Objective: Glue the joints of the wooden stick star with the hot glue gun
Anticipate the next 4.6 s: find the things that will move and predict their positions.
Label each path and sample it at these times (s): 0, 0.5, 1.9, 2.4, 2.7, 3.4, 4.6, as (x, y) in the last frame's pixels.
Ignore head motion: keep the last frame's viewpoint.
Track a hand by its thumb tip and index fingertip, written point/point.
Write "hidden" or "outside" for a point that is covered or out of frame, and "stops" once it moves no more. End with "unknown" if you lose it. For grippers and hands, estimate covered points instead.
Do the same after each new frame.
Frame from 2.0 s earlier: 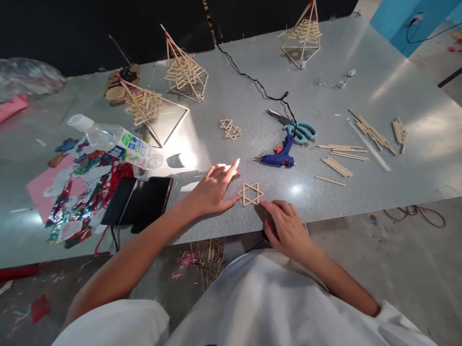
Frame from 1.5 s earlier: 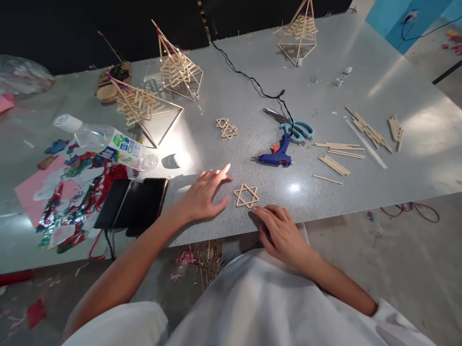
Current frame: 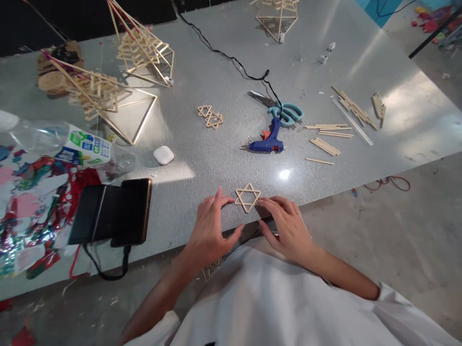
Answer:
left hand: (241, 222)/(224, 187) (240, 214)/(221, 180) (241, 209)/(229, 178) (241, 209)/(227, 177) (240, 209)/(224, 176) (239, 208)/(224, 176) (266, 209)/(227, 186)
right hand: (264, 219)/(257, 201) (267, 211)/(266, 187) (269, 202)/(261, 187) (269, 203)/(260, 185) (270, 203)/(262, 186) (269, 201)/(261, 187) (272, 200)/(263, 185)

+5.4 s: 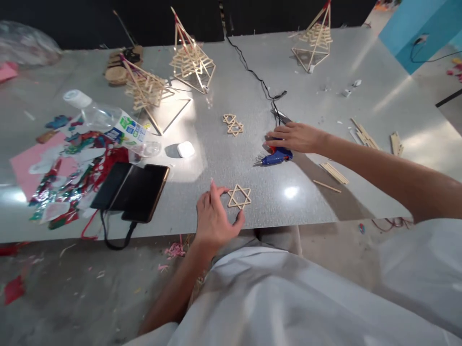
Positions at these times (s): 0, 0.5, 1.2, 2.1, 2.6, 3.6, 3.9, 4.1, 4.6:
large wooden stick star: (239, 197) (232, 193) (220, 164) (221, 168) (221, 169) (226, 175) (226, 174) (227, 175) (229, 181)
blue hot glue gun: (277, 156) (267, 158) (257, 133) (252, 144) (256, 142) stops
left hand: (239, 209)/(214, 179) (228, 203)/(212, 169) (216, 172)/(202, 135) (217, 177)/(202, 146) (217, 179)/(205, 152) (223, 183)/(209, 154) (221, 183)/(211, 156) (221, 183)/(211, 155) (222, 186)/(215, 156)
right hand: (282, 142)/(267, 146) (274, 151)/(260, 147) (264, 139)/(262, 133) (246, 144)/(259, 142) (250, 143)/(261, 140) (250, 144)/(259, 142) stops

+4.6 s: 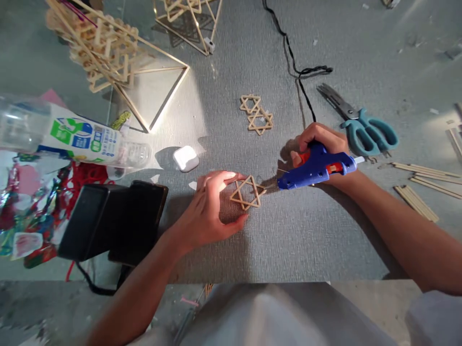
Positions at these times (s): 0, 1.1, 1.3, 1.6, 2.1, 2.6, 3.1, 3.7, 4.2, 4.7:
large wooden stick star: (248, 193) (250, 193) (250, 193) (250, 197) (244, 207) (244, 207) (245, 204) (251, 205) (253, 204) (254, 215)
blue hot glue gun: (317, 169) (315, 169) (315, 169) (314, 169) (309, 164) (307, 165) (306, 166) (306, 169) (304, 176) (304, 176)
left hand: (243, 213)/(235, 175) (244, 212)/(241, 171) (244, 210)/(245, 172) (251, 215)/(243, 171) (239, 233)/(234, 176) (236, 240)/(244, 184) (247, 234)/(249, 184) (236, 231)/(247, 189) (239, 234)/(248, 190) (255, 244)/(217, 210)
right hand: (291, 157)/(305, 155) (288, 159)/(304, 156) (290, 159)/(304, 155) (290, 157)/(304, 154) (282, 158)/(294, 149) (283, 159)/(296, 149) (284, 159)/(296, 150) (290, 160)/(293, 150) (334, 155)/(315, 143) (259, 248)/(248, 223)

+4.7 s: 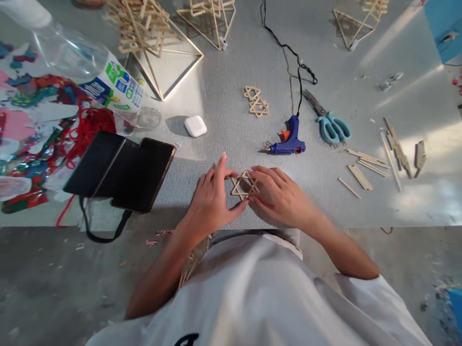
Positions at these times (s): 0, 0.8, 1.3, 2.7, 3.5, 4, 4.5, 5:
left hand: (247, 198)/(228, 154) (242, 204)/(218, 156) (243, 204)/(218, 156) (238, 203)/(215, 158) (235, 199)/(221, 159) stops
right hand: (252, 197)/(246, 174) (247, 198)/(243, 175) (247, 197)/(241, 174) (253, 198)/(250, 177) (253, 197)/(250, 181) stops

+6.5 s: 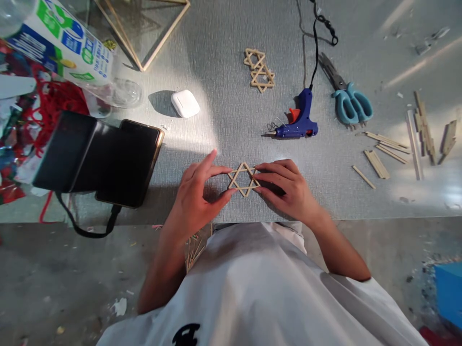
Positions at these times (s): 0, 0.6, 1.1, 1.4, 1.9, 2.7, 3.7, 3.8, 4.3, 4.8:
large wooden stick star: (244, 180) (244, 179) (244, 179) (243, 180) (244, 179) (243, 180) (246, 185) (246, 185) (246, 185) (231, 166)
blue hot glue gun: (299, 126) (299, 126) (299, 126) (299, 126) (299, 126) (299, 126) (299, 126) (299, 126) (299, 126) (285, 121)
left hand: (236, 190)/(221, 148) (235, 190)/(221, 148) (235, 190)/(222, 148) (233, 191)/(215, 149) (230, 190)/(213, 148) (232, 193)/(232, 162) (242, 197)/(221, 161) (254, 197)/(226, 162) (248, 190)/(221, 165) (233, 178)/(197, 141)
right hand: (256, 189)/(250, 179) (256, 188)/(251, 179) (257, 188)/(252, 179) (256, 189)/(252, 176) (256, 188)/(251, 171) (256, 190)/(249, 179) (285, 208)/(276, 196) (292, 199)/(284, 186) (297, 114)/(280, 113) (284, 128)/(276, 116)

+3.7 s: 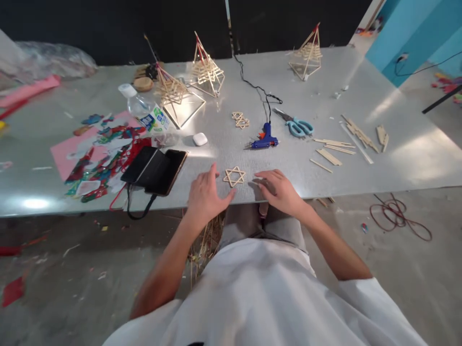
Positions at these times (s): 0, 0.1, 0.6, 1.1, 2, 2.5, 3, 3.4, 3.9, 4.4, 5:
large wooden stick star: (234, 177) (234, 177) (234, 177) (223, 166) (235, 165) stops
blue hot glue gun: (265, 141) (265, 141) (265, 141) (255, 139) (266, 144) stops
left hand: (233, 189)/(217, 161) (242, 189)/(219, 162) (237, 184)/(215, 161) (227, 177)/(203, 149) (232, 180)/(211, 139) (233, 176)/(217, 134) stops
right hand: (260, 187)/(252, 178) (264, 180)/(256, 171) (264, 136)/(255, 138) (257, 144)/(252, 139) (258, 147)/(258, 143) (256, 150)/(255, 141) (259, 152)/(255, 141) (258, 151)/(254, 142) stops

